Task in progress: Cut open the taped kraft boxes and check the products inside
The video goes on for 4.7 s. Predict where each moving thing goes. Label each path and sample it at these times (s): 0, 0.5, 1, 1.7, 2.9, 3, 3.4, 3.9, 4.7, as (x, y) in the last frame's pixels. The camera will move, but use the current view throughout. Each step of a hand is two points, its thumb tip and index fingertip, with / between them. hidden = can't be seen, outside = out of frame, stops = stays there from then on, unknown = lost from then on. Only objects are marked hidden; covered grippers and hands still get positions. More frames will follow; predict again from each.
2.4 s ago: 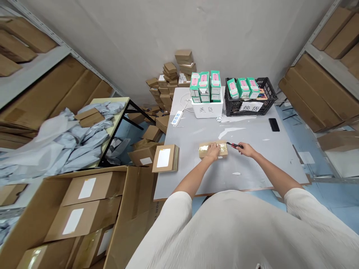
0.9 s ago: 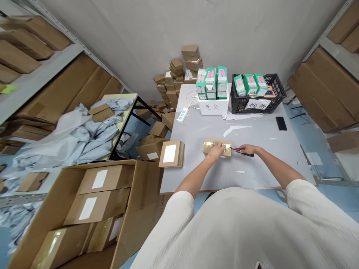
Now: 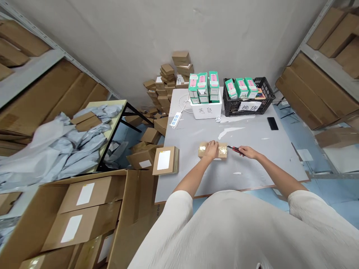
red and black utility knife: (237, 150) (235, 153) (234, 153) (235, 149) (251, 147) (251, 147) (251, 143) (253, 150) (253, 150)
left hand: (217, 149)/(218, 145) (218, 150)/(219, 143) (218, 151)/(219, 143) (217, 151)/(218, 144) (215, 157)/(214, 149) (215, 157)/(214, 150) (208, 157)/(204, 149) (205, 157)/(201, 148) (206, 160)/(206, 153)
right hand: (237, 149)/(237, 152) (237, 156)/(234, 153) (235, 156)/(233, 152) (238, 152)/(235, 147) (249, 151)/(252, 150) (249, 151)/(252, 150) (242, 147)/(243, 144) (225, 150)/(221, 144) (227, 143)/(225, 142)

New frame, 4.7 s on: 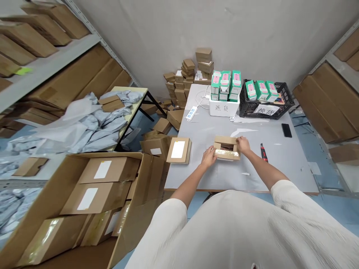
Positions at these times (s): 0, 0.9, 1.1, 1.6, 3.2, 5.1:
left hand: (216, 156)/(217, 150) (216, 159)/(218, 154) (218, 158)/(223, 154) (215, 158)/(214, 144) (216, 160)/(218, 140) (217, 161)/(217, 141)
right hand: (238, 143)/(236, 142) (234, 145)/(234, 144) (233, 148)/(234, 142) (234, 149)/(235, 141) (241, 144)/(238, 143) (218, 154)/(216, 154)

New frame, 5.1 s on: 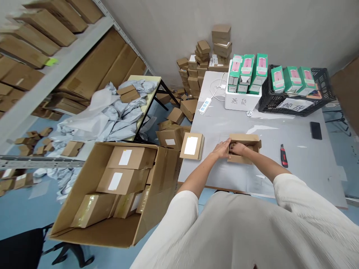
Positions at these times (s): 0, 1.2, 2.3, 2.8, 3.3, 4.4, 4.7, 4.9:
left hand: (230, 159)/(231, 138) (231, 150)/(231, 133) (240, 133)/(232, 128) (247, 135)/(243, 135) (243, 132)/(241, 133) (241, 130)/(239, 133) stops
right hand: (232, 151)/(230, 151) (256, 134)/(258, 134) (251, 143)/(251, 141) (251, 139)/(250, 138) (251, 138)/(249, 133) (253, 135)/(254, 129) (252, 138)/(252, 134) (251, 139)/(250, 138)

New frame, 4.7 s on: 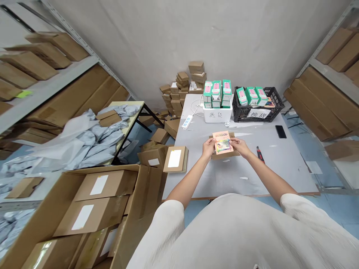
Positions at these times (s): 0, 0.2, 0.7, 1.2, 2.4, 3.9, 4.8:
taped kraft box: (225, 154) (225, 154) (225, 154) (225, 154) (225, 154) (225, 154) (223, 146)
peach illustrated product pack: (223, 143) (222, 144) (222, 144) (232, 138) (270, 107) (270, 102) (270, 102)
left hand: (217, 137)/(217, 140) (216, 138)/(216, 140) (220, 146)/(218, 146) (230, 142)/(227, 141) (265, 114)/(262, 113) (256, 125)/(258, 122) (210, 146)/(209, 139)
right hand: (228, 142)/(228, 140) (227, 144)/(227, 143) (228, 146)/(228, 143) (238, 147)/(238, 144) (273, 114)/(270, 114) (262, 126)/(258, 122) (238, 145)/(235, 139)

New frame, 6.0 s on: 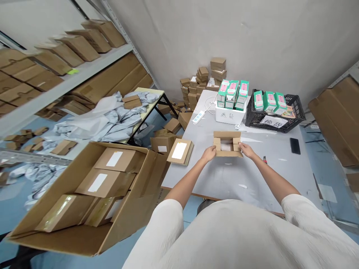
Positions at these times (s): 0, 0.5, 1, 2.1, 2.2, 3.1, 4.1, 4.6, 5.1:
taped kraft box: (227, 144) (209, 136) (165, 125) hidden hidden hidden hidden hidden hidden
taped kraft box with white label: (181, 152) (181, 152) (181, 152) (181, 154) (182, 154) (212, 154) (229, 154) stops
left hand: (215, 150)/(218, 149) (201, 142)/(201, 136) (160, 128)/(158, 124) (180, 153)/(182, 147) unknown
right hand: (238, 143)/(236, 144) (223, 136)/(223, 133) (188, 129)/(189, 122) (192, 151)/(192, 146) (192, 153)/(192, 148) (219, 156)/(218, 152) (235, 152)/(234, 146) (241, 158)/(241, 152) (238, 151)/(242, 146)

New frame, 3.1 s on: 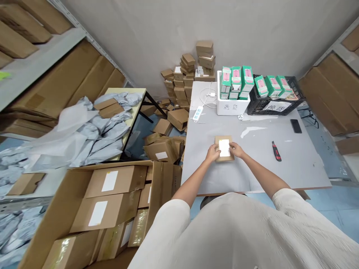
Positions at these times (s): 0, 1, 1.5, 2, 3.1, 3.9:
taped kraft box with white label: (224, 149) (241, 145) (240, 144) stops
left hand: (219, 151)/(219, 145) (234, 155)/(234, 154) (231, 148)/(225, 140) (231, 141)/(225, 132) unknown
right hand: (229, 148)/(227, 145) (244, 141)/(241, 135) (250, 146)/(248, 140) (247, 140)/(248, 134) (248, 140)/(247, 137) (250, 140)/(247, 138)

